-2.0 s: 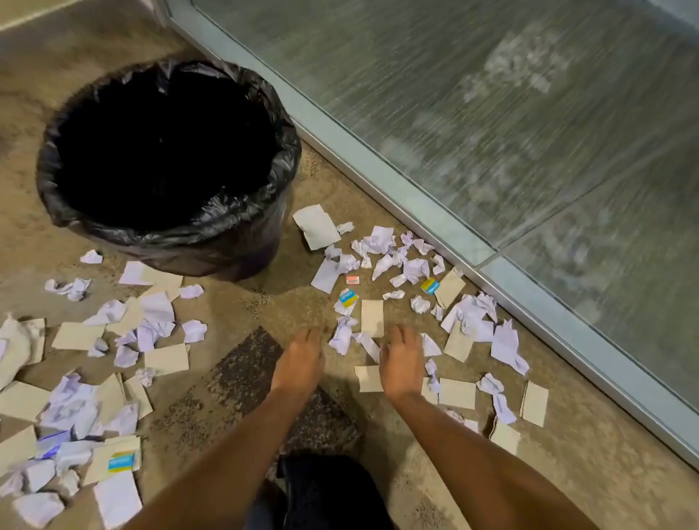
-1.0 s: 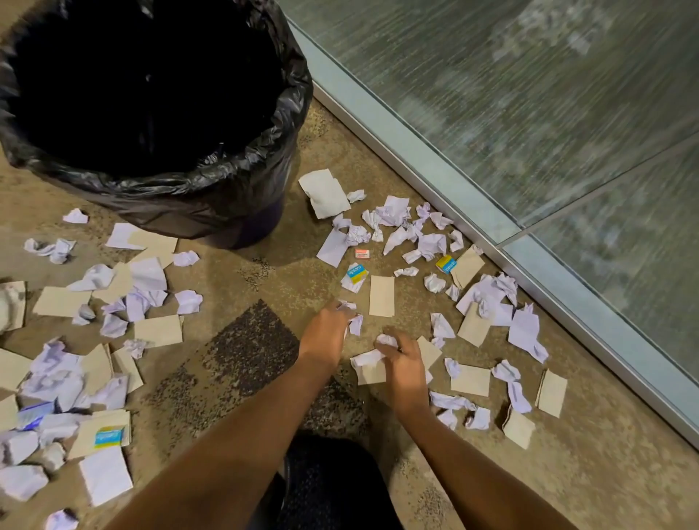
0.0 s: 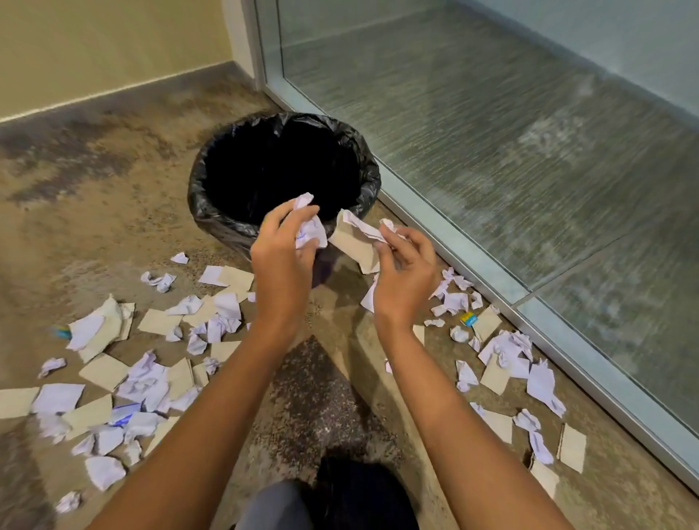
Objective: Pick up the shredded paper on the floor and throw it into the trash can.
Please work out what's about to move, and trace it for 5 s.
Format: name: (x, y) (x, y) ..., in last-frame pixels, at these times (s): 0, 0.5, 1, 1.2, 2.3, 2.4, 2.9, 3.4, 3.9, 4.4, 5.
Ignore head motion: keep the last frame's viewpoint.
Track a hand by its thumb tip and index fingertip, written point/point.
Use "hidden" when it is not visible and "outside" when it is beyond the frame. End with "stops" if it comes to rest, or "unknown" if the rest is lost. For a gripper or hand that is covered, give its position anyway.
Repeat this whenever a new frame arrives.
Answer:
crumpled white paper: (309, 224) (263, 183) hidden hidden hidden hidden hidden hidden hidden hidden hidden
cardboard piece with crumpled paper: (359, 240) (304, 190) (324, 215) hidden hidden hidden hidden hidden hidden hidden hidden
beige cardboard piece: (418, 334) (418, 334) (418, 334) (418, 334) (418, 334) (418, 334) (450, 352) (443, 336) (444, 262) (295, 172) hidden
cardboard piece with crumpled paper: (497, 425) (497, 425) (497, 425) (497, 425) (497, 425) (478, 419) (459, 414) (454, 397) (440, 304) (327, 178) hidden
left hand: (309, 241)/(311, 212) (267, 197)/(263, 166) (278, 198)/(286, 195) (298, 215)/(306, 212) (400, 391)/(421, 353) (411, 392)/(425, 354) (416, 397)/(443, 371) (400, 373)/(406, 375) (404, 288)/(402, 276) (291, 180)/(287, 176) (274, 197)/(281, 191)
right hand: (382, 244)/(386, 226) (325, 187)/(327, 174) (342, 185)/(331, 170) (374, 206)/(362, 192) (452, 434)/(477, 411) (461, 436)/(473, 411) (475, 433)/(468, 425) (466, 410)/(469, 404) (451, 316)/(455, 306) (346, 181)/(348, 171) (343, 190)/(331, 174)

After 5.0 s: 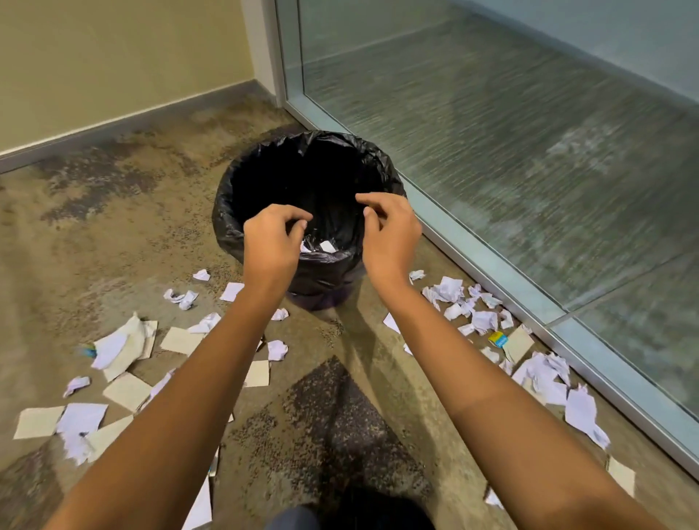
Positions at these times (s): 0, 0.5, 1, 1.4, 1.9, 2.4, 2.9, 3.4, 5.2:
off-white paper sheet: (389, 270) (389, 270) (389, 270) (389, 270) (389, 270) (389, 270) (388, 270) (384, 271) (324, 246)
left hand: (300, 219)/(307, 212) (354, 325)/(363, 324) (375, 406)/(382, 405) (401, 423)/(409, 424) (423, 410)/(429, 404) (410, 365)/(414, 352) (385, 301)/(396, 274) (385, 284)/(396, 270) (327, 210)/(328, 205)
right hand: (372, 211)/(359, 195) (460, 356)/(447, 344) (541, 464)/(531, 448) (533, 486)/(530, 472) (491, 483)/(514, 472) (495, 433)/(498, 418) (498, 362)/(498, 342) (488, 363)/(485, 345) (411, 224)/(398, 206)

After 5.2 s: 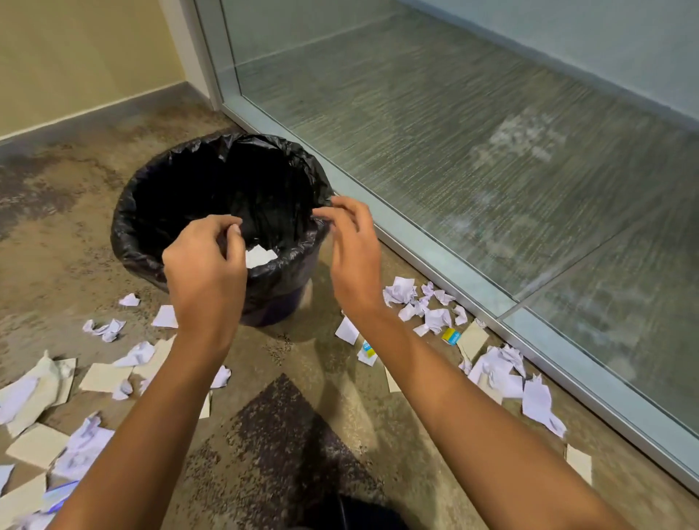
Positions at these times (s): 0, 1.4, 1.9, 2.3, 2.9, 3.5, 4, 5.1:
crumpled white paper: hidden (362, 313) (355, 303) (362, 260) (249, 223) hidden hidden hidden
bunch of crumpled white paper: (401, 291) (384, 296) (404, 317) (393, 263) (278, 201) hidden hidden hidden
flat white paper scrap: (347, 330) (347, 330) (347, 330) (347, 330) (347, 330) (347, 330) (355, 333) (358, 318)
bunch of crumpled white paper: (436, 320) (436, 320) (436, 320) (436, 320) (436, 320) (436, 320) (417, 319) (402, 313)
left hand: (229, 223)/(235, 216) (358, 304)/(359, 308) (352, 305)/(358, 301) (357, 261)/(360, 254) (249, 215)/(253, 207) (275, 227)/(277, 226) (355, 349)/(354, 317) (357, 323)/(357, 319)
right hand: (334, 230)/(319, 211) (385, 301)/(373, 282) (406, 306)/(402, 300) (384, 251)/(387, 244) (273, 190)/(273, 177) (333, 217)/(329, 213) (410, 331)/(422, 308) (412, 317)/(407, 307)

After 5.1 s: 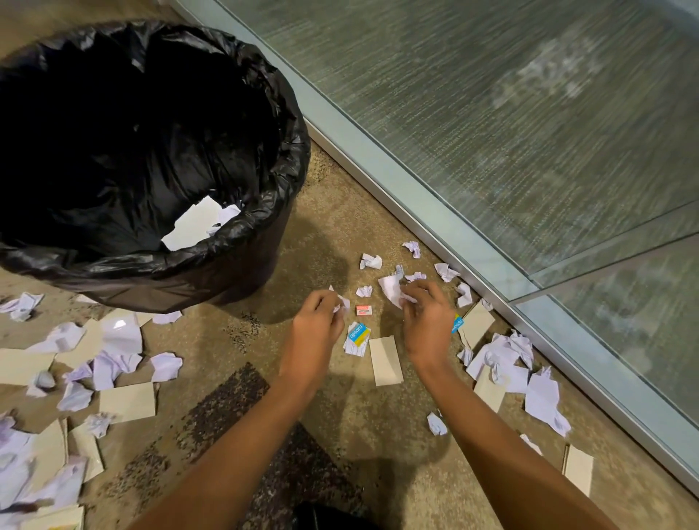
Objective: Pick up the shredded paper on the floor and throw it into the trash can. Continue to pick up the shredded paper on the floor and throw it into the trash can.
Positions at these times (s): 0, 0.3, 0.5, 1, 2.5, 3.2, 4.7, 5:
flat white paper scrap: (340, 303) (347, 268) (293, 211) (147, 185) hidden hidden hidden hidden
bunch of crumpled white paper: (395, 291) (378, 245) (324, 188) (188, 174) hidden hidden hidden hidden
beige cardboard piece: (386, 361) (386, 361) (386, 361) (386, 361) (386, 361) (391, 346) hidden hidden
left hand: (339, 310)/(339, 304) (343, 291)/(344, 281) (278, 242)/(278, 228) (153, 167)/(145, 150) (357, 365)/(370, 325) (341, 346)/(353, 326) (180, 253)/(195, 249) (277, 373)/(285, 373)
right hand: (407, 301)/(402, 288) (396, 260)/(394, 244) (349, 218)/(346, 195) (213, 150)/(179, 132) (366, 382)/(386, 339) (411, 365)/(412, 333) (303, 247)/(283, 232) (436, 385)/(425, 366)

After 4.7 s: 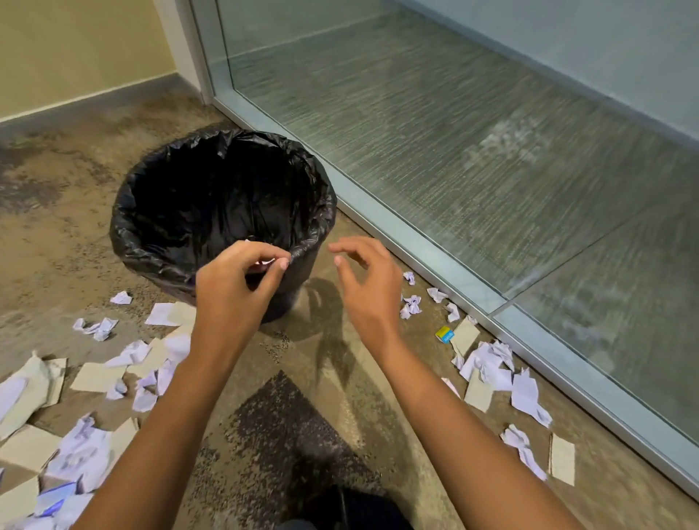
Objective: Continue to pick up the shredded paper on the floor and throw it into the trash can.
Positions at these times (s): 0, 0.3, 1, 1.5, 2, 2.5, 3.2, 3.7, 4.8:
crumpled white paper: (450, 387) (450, 387) (450, 387) (450, 387) (450, 387) (454, 425) (441, 427) (441, 433) (266, 211)
folded cardboard with crumpled paper: (537, 497) (537, 497) (537, 497) (537, 497) (508, 454) (500, 451) (478, 433) (478, 438) (334, 201)
left hand: (280, 259)/(286, 257) (330, 333)/(335, 333) (408, 441)/(413, 442) (426, 430)/(423, 401) (432, 426)/(463, 389) (437, 424)/(441, 421) (431, 427)/(440, 422) (428, 430)/(437, 419) (273, 202)/(277, 194)
right hand: (342, 259)/(331, 249) (431, 354)/(422, 338) (539, 495)/(537, 471) (539, 509)/(558, 489) (495, 465)/(517, 419) (508, 483)/(499, 444) (481, 458)/(475, 404) (485, 468)/(471, 430) (345, 207)/(340, 188)

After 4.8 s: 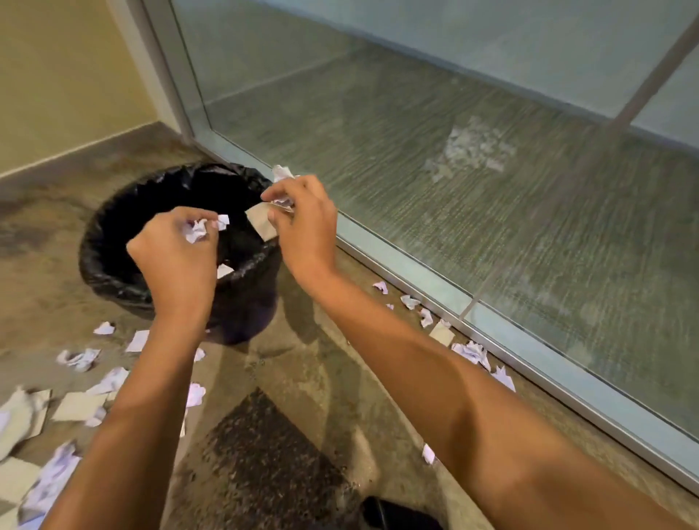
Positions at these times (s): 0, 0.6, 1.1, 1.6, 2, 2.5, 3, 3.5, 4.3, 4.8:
small crumpled paper scraps: (349, 300) (349, 300) (349, 300) (349, 300) (353, 302) (333, 340) (319, 325) (208, 221) hidden hidden
cardboard piece with crumpled paper: (456, 390) (456, 390) (456, 390) (456, 390) (441, 365) (453, 377) (437, 355) (250, 227) hidden hidden
left hand: (206, 218)/(213, 211) (210, 224)/(206, 216) (349, 343)/(347, 334) (363, 352)/(347, 308) (360, 335)/(363, 303) (329, 347)/(335, 335) (326, 324)/(325, 308) (214, 224)/(210, 201) (283, 295)/(284, 293) (364, 385)/(351, 357)
right hand: (279, 218)/(270, 201) (279, 208)/(255, 198) (428, 341)/(424, 318) (435, 362)/(458, 339) (438, 371)/(437, 344) (462, 378)/(454, 367) (426, 354)/(419, 346) (255, 216)/(244, 207) (364, 306)/(352, 299) (453, 366)/(469, 355)

